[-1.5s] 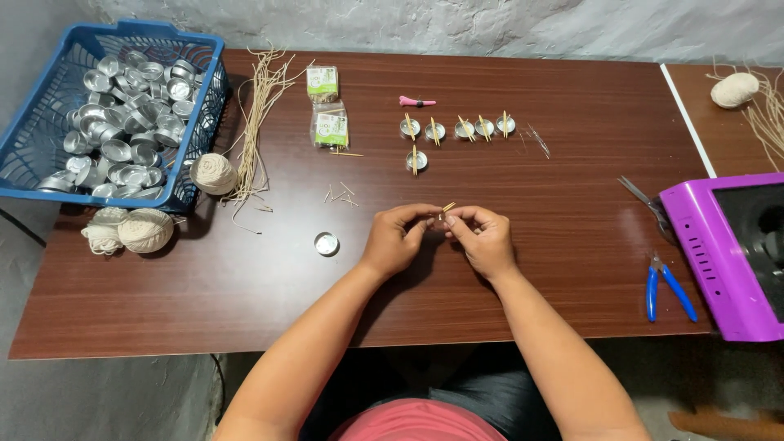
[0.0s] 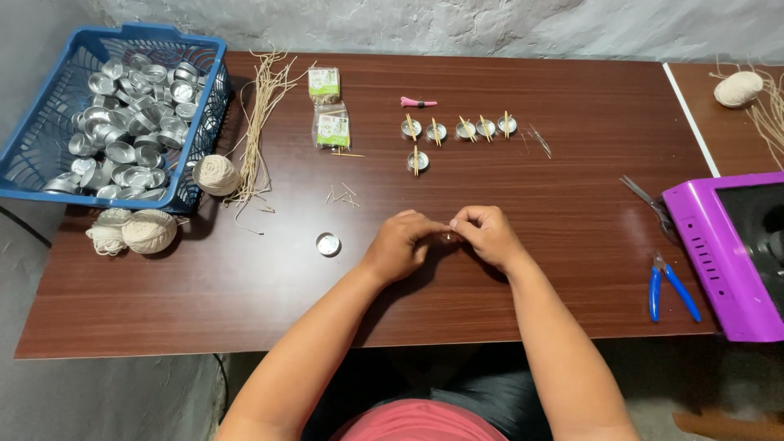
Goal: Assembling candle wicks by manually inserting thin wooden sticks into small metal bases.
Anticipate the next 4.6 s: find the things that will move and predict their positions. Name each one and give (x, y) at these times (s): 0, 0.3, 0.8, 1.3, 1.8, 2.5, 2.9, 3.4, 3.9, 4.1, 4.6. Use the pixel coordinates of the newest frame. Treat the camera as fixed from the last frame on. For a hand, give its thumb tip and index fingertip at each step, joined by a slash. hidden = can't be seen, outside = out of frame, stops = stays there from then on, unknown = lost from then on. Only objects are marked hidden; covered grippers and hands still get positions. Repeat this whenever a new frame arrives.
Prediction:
left hand: (429, 237)/(446, 232) (437, 235)/(451, 235) (431, 224)/(442, 225) (433, 223)/(442, 215) (437, 230)/(439, 225) stops
right hand: (453, 222)/(451, 232) (451, 224)/(452, 235) (442, 229)/(442, 221) (445, 223)/(445, 218) (444, 224)/(444, 214) (445, 225)/(444, 224) (447, 224)/(445, 224) (449, 222)/(446, 219) (449, 221)/(444, 214) (444, 223)/(444, 220) (443, 222)/(444, 222)

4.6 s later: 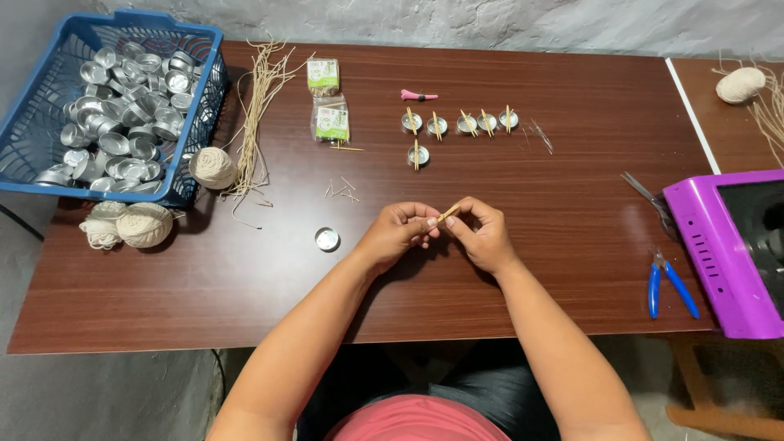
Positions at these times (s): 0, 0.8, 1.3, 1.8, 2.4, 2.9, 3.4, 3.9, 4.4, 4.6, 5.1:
pair of wooden sticks clamping a wick: (446, 216) (447, 218) (444, 211) (439, 199) (443, 208) (436, 216) (438, 219) (437, 220) (432, 221) stops
left hand: (438, 220)/(439, 216) (440, 222)/(441, 218) (437, 217)/(438, 212) (434, 208)/(424, 201) (441, 221)/(433, 210) (430, 213)/(431, 204) (433, 218)/(435, 211) (431, 220)/(433, 215) (427, 215)/(429, 208) (427, 212)/(428, 207) (427, 208)/(429, 204)
right hand: (444, 218)/(445, 218) (448, 219)/(446, 218) (452, 212)/(451, 207) (446, 212)/(439, 211) (443, 213)/(443, 214) (437, 222)/(435, 219) (438, 226)/(436, 223) (436, 228)/(435, 226) (433, 229)/(434, 222) (432, 228)/(433, 224) (433, 230)/(432, 231)

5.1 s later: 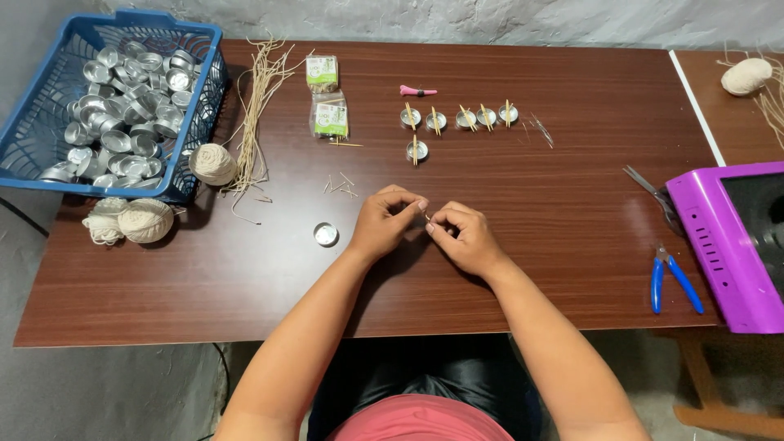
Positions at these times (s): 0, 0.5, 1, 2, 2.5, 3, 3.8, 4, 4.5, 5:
small aluminium tealight cup: (326, 234) (326, 234) (360, 229) (420, 219) stops
pair of wooden sticks clamping a wick: (426, 216) (430, 213) (440, 195) (426, 212) (424, 217) (424, 218) (427, 214) (423, 217) stops
left hand: (425, 204)/(427, 200) (425, 204)/(425, 197) (380, 204)/(382, 190) (420, 236)/(415, 194) (425, 238)/(409, 189) (428, 247)/(411, 196) (417, 238)/(411, 197) (417, 239)/(412, 196) (414, 245)/(413, 195) (412, 238)/(410, 196)
right hand: (431, 226)/(430, 228) (431, 224)/(431, 227) (439, 207)/(440, 215) (434, 227)/(433, 231) (433, 225)/(433, 235) (429, 226)/(435, 240) (430, 230)/(432, 237) (431, 232)/(432, 241) (429, 232)/(432, 243) (434, 227)/(441, 242)

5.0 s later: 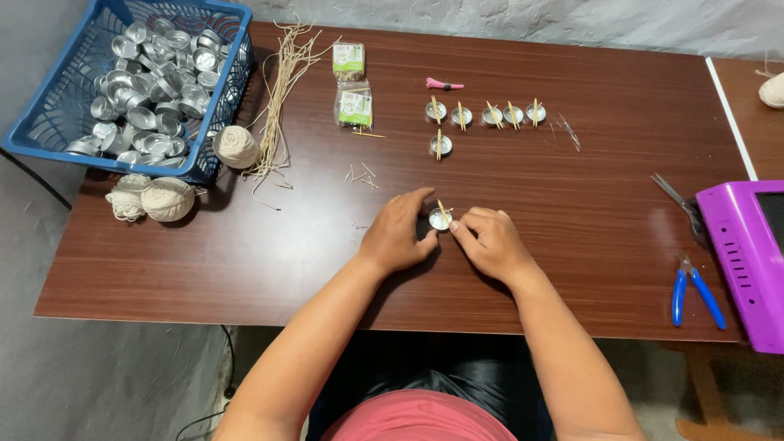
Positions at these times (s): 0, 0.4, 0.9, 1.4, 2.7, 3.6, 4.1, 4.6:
right hand: (455, 224)/(461, 239) (455, 233)/(461, 219) (453, 217)/(445, 203) (448, 216)/(444, 211) (444, 222)/(444, 216) (449, 223)/(449, 220) (454, 228)/(450, 212) (450, 246)/(446, 212)

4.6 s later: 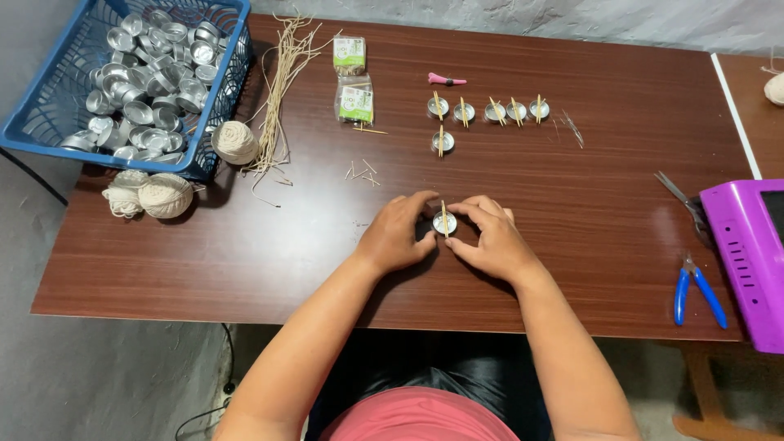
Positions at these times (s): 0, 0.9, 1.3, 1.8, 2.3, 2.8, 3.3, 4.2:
small aluminium tealight cup: (445, 223) (462, 199) (472, 154) stops
pair of wooden sticks clamping a wick: (445, 219) (461, 195) (470, 152) stops
left hand: (431, 237)/(437, 197) (430, 231)/(436, 194) (429, 232)/(435, 195) (431, 232)/(436, 197) (429, 231)/(435, 197) (422, 214)/(423, 200) (422, 216)/(422, 205) (423, 219)/(423, 209)
right hand: (452, 244)/(448, 210) (465, 213)/(465, 185) (476, 169)/(478, 142) (475, 162)/(476, 135) (485, 167)/(487, 138) (510, 208)/(510, 198) (580, 151)/(590, 141) (571, 183)/(583, 175)

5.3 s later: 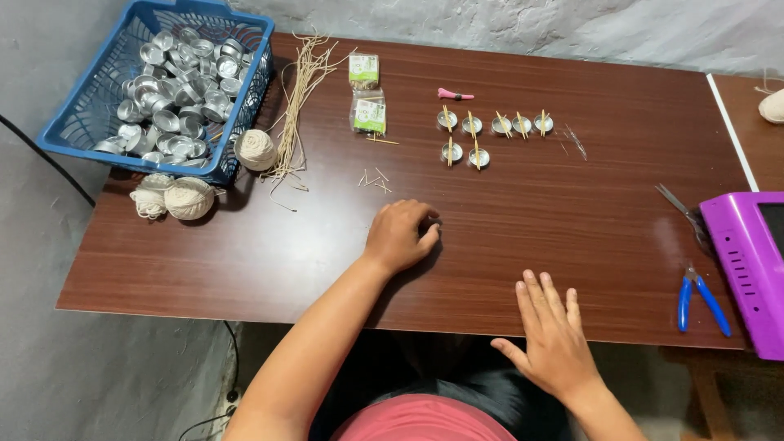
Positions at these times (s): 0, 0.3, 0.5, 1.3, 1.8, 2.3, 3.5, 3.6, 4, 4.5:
pair of thin wooden sticks: (382, 141) (382, 141) (382, 141) (380, 142) (385, 161) (384, 166) (374, 171) (374, 173) (376, 164) (431, 156)
left hand: (435, 228)/(435, 220) (435, 229)/(435, 222) (435, 229)/(435, 222) (393, 162)/(372, 139) (388, 166)/(372, 162) (377, 164)/(375, 167) (366, 168)/(370, 172) (362, 167)/(365, 173) (365, 165)/(360, 166) (436, 168)/(438, 170)
right hand: (493, 345)/(519, 283) (488, 340)/(505, 292) (489, 341)/(500, 300) (482, 341)/(498, 290) (484, 339)/(499, 288) (487, 340)/(498, 288) (485, 342)/(497, 284) (486, 342)/(497, 284) (479, 345)/(498, 283) (524, 231)/(531, 207)

